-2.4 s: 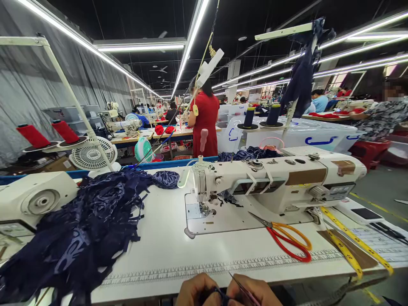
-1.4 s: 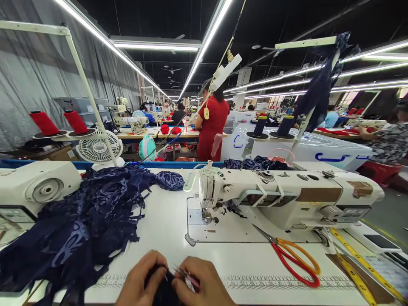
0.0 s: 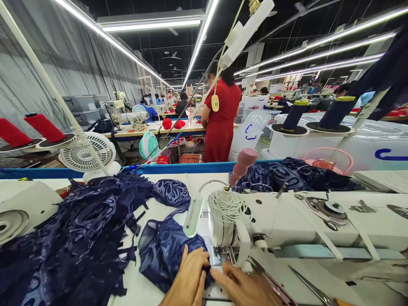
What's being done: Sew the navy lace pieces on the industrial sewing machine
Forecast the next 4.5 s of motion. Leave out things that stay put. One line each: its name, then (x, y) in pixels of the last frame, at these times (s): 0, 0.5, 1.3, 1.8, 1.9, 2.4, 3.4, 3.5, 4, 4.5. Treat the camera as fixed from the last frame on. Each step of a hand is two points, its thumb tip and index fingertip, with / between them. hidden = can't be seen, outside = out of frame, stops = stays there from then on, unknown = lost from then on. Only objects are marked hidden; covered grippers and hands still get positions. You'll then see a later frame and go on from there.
navy lace garment piece: (169, 251) (174, 242) (180, 237) (180, 231) (179, 235) stops
left hand: (201, 273)/(210, 266) (200, 264)/(211, 255) (209, 259)/(221, 258) (215, 270)/(219, 255) (216, 273)/(216, 257) (207, 253)/(209, 257) (206, 259)/(215, 264) (205, 258)/(214, 263) (207, 252)/(210, 259) (210, 257)/(211, 262)
right hand: (231, 282)/(217, 272) (231, 278)/(216, 267) (235, 279)/(215, 262) (233, 281)/(216, 260) (237, 277)/(223, 268) (232, 269)/(220, 261) unknown

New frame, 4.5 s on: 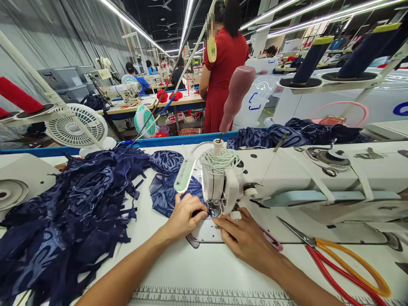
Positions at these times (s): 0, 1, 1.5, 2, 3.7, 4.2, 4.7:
navy lace garment piece: (173, 196) (173, 194) (173, 194) (170, 194) (162, 247) (183, 268) (211, 294)
left hand: (205, 212)/(205, 216) (202, 213)/(208, 217) (200, 219)/(210, 219) (202, 215)/(212, 213) (170, 245)/(168, 251) unknown

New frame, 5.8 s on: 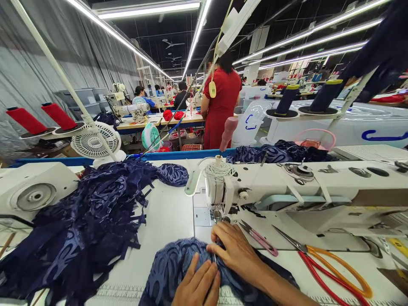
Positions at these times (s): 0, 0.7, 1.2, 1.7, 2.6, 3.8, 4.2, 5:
navy lace garment piece: (204, 272) (216, 276) (216, 275) (201, 279) (197, 282) (211, 285) (198, 283) (195, 282)
left hand: (215, 285)/(221, 276) (201, 250)/(204, 248) (202, 241)/(204, 243) unknown
right hand: (211, 245)/(215, 245) (220, 283)/(211, 280) (224, 283)/(214, 285) (210, 256)/(209, 253) (209, 252)/(213, 258) (217, 262)/(214, 262) (211, 260)/(210, 263) (205, 253)/(210, 259)

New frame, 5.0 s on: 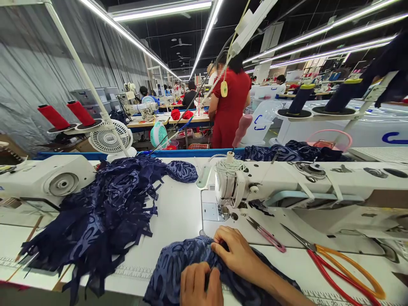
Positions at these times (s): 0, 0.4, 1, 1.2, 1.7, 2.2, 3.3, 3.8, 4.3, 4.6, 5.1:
navy lace garment piece: (204, 268) (202, 267) (211, 268) (217, 266) (211, 260) (211, 262) (222, 263) (223, 260) (223, 262) (220, 263) (208, 263)
left hand: (211, 273)/(214, 270) (212, 269)/(216, 269) (225, 284)/(220, 275) (219, 282)/(217, 261) (228, 292)/(227, 260) (223, 272)/(226, 266) (212, 247)/(214, 242) (210, 237)/(214, 242) (214, 245)/(218, 246) (235, 300)/(222, 264) (226, 283)/(224, 266)
right hand: (214, 243)/(218, 249) (216, 243)/(218, 249) (221, 242)/(219, 244) (231, 270)/(224, 270) (220, 244)/(226, 247) (220, 240)/(225, 242) unknown

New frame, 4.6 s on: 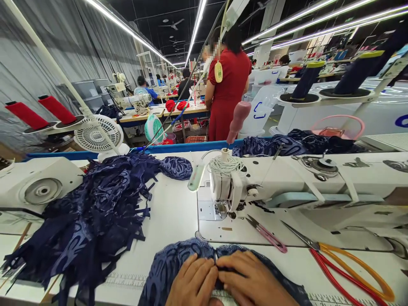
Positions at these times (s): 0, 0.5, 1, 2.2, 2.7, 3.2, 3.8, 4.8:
navy lace garment piece: (215, 270) (203, 269) (205, 270) (225, 262) (190, 283) (200, 286) stops
left hand: outside/(218, 270) (222, 293)/(220, 271) (217, 284)/(221, 278) (202, 239)/(206, 243) (182, 266)/(181, 270) (195, 280)/(190, 276) (187, 283)/(196, 269) unknown
right hand: (227, 273)/(218, 274) (210, 244)/(214, 246) (209, 243)/(214, 244) (243, 266)/(243, 267) unknown

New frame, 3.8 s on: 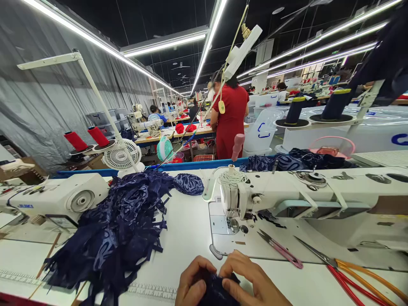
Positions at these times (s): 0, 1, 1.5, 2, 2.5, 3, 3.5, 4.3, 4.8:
navy lace garment piece: (215, 289) (217, 290) (218, 291) (175, 293) (199, 253) (199, 237) (197, 243) (202, 238) (203, 238)
right hand: (222, 278)/(225, 287) (226, 278)/(224, 282) (225, 277)/(228, 288) (183, 299)/(190, 300) (219, 243)/(229, 253) (240, 243)/(231, 242) (248, 246)/(233, 235) (249, 243)/(234, 235) unknown

